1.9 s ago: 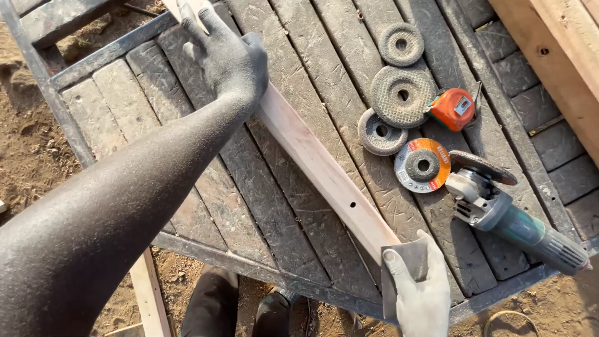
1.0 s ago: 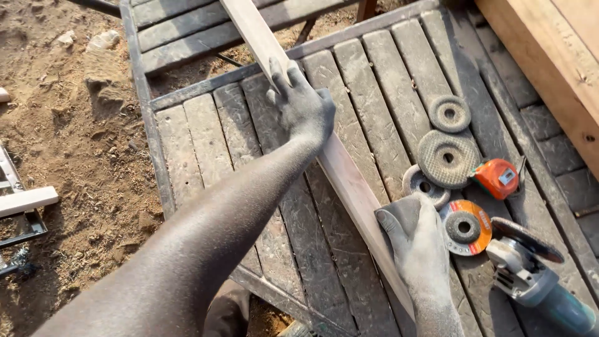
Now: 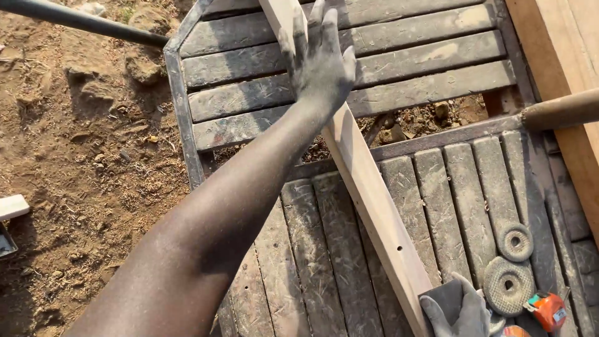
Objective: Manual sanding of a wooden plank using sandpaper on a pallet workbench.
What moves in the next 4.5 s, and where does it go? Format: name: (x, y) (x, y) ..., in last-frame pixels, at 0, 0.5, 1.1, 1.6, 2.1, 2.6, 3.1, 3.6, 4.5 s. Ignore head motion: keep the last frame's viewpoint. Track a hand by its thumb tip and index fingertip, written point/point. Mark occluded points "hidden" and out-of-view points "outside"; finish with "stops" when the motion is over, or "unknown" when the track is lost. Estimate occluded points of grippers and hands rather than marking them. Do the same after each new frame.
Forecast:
long pale wooden plank with drilled holes: (346, 145) (345, 144) (344, 141) (343, 139) (342, 135) (343, 138) (342, 136) stops
dark gray sandpaper sheet: (443, 300) (403, 240) (395, 239) (391, 204) (394, 213) (387, 198) (392, 207) (392, 212) (387, 206)
left hand: (350, 53)/(332, 10) (351, 61)/(344, 67) (349, 59)/(343, 61) (351, 61)/(343, 63) (351, 58)/(344, 60) (353, 60)/(346, 56) (351, 61)/(344, 56) stops
right hand: (424, 300)/(459, 276) (382, 239)/(421, 225) (378, 239)/(414, 218) (369, 201)/(403, 185) (373, 211)/(410, 195) (363, 193)/(405, 181) (368, 203)/(409, 192) (371, 209)/(408, 197) (365, 204)/(401, 191)

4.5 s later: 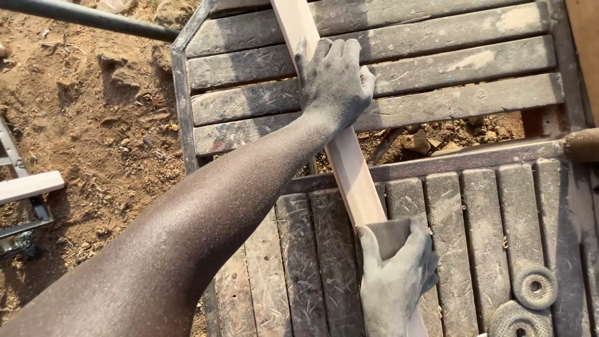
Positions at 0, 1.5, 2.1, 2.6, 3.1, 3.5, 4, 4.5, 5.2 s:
long pale wooden plank with drilled holes: (343, 153) (348, 146) (345, 144) (295, 21) (303, 38) (358, 170) (341, 170) (338, 168) (322, 124)
dark gray sandpaper sheet: (388, 237) (373, 175) (372, 196) (368, 197) (363, 199) (396, 240) (430, 332) outside (355, 203)
left hand: (362, 73)/(356, 60) (364, 70)/(361, 56) (364, 66)/(359, 51) (353, 60)/(350, 46) (316, 134)/(349, 100) (338, 178)/(367, 136) (367, 266)/(392, 235) (323, 54)/(304, 51) (313, 27)/(298, 28)
right hand: (363, 232)/(407, 222) (353, 179)/(400, 164) (347, 193)/(394, 179) unknown

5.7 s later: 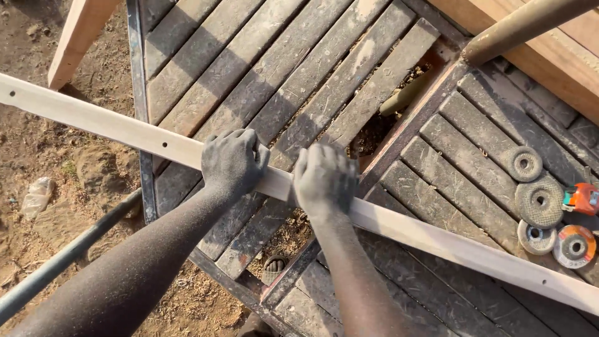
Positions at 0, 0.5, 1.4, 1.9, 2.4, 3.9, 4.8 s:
long pale wooden plank with drilled holes: (279, 184) (302, 192) (347, 209) stops
dark gray sandpaper sheet: (295, 190) (416, 230) (368, 224) (433, 230) (455, 232) (452, 233) (432, 224)
left hand: (260, 146)/(252, 152) (258, 144)/(252, 150) (326, 170)/(319, 172) stops
right hand: (302, 153)/(310, 160) (444, 203)/(442, 212) (374, 193)/(378, 194) (430, 235)/(437, 206) (455, 244)/(455, 228) (434, 259)/(455, 240) (422, 238)/(435, 204)

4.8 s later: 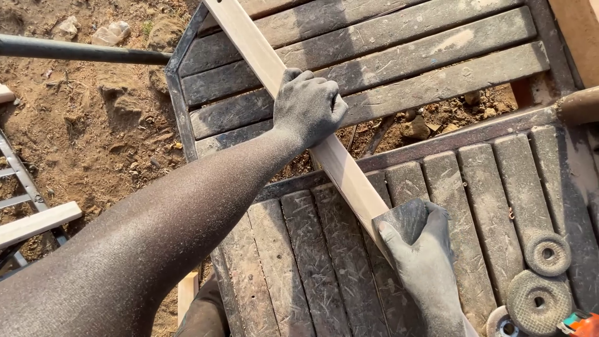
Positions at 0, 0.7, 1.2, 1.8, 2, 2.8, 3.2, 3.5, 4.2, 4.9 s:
dark gray sandpaper sheet: (402, 222) (411, 220) (385, 186) (389, 194) (395, 205) (385, 187) (388, 195) stops
right hand: (384, 225)/(419, 209) (392, 223)/(428, 194) (364, 183)/(401, 163) (369, 190)/(396, 174) (375, 200)/(403, 187) (368, 178)/(393, 169) (370, 187)/(395, 180) (369, 187)/(395, 180) (373, 188)/(402, 183) (368, 187)/(400, 180)

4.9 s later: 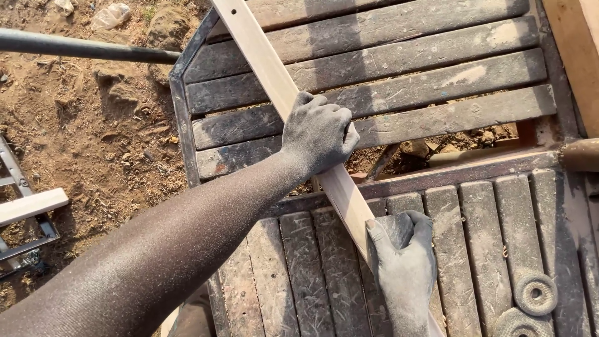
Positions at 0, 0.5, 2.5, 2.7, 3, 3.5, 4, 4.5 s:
long pale wooden plank with drilled holes: (337, 183) (331, 182) (276, 124) (274, 110) (249, 69) (247, 66) (254, 82) (260, 90)
dark gray sandpaper sheet: (393, 231) (371, 197) hidden hidden (264, 68) (242, 65) (254, 69) (272, 107)
left hand: (351, 126)/(339, 132) (349, 126)/(342, 128) outside outside outside outside outside outside
right hand: (374, 224)/(405, 216) (352, 194)/(386, 182) unknown

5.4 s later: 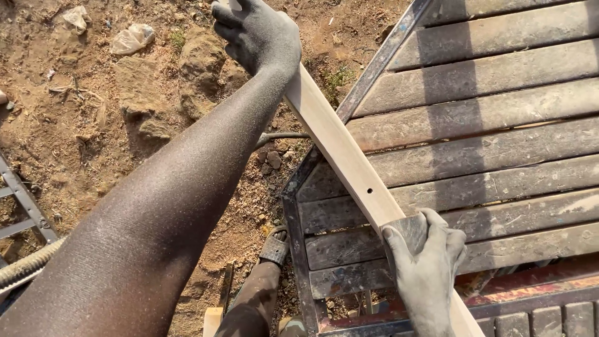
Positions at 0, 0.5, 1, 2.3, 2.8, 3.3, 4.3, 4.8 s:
long pale wooden plank with drilled holes: (367, 189) (367, 191) (361, 181) (329, 136) (318, 116) (374, 208) (402, 257) (398, 245)
dark gray sandpaper sheet: (407, 233) (406, 228) (395, 210) (360, 164) (343, 131) (455, 298) (474, 334) (451, 272)
left hand: (270, 19)/(244, 3) (266, 19)/outside (273, 23)/outside (271, 19)/outside (270, 20)/outside (265, 16)/outside (349, 109)/(328, 86) (353, 111)/(327, 81)
right hand: (386, 229)/(420, 208) (381, 221)/(413, 204) (376, 210)/(412, 193) (343, 163)/(381, 152) (323, 132)/(363, 120) (436, 298)/(458, 268) (457, 333)/(489, 320) (437, 273)/(467, 264)

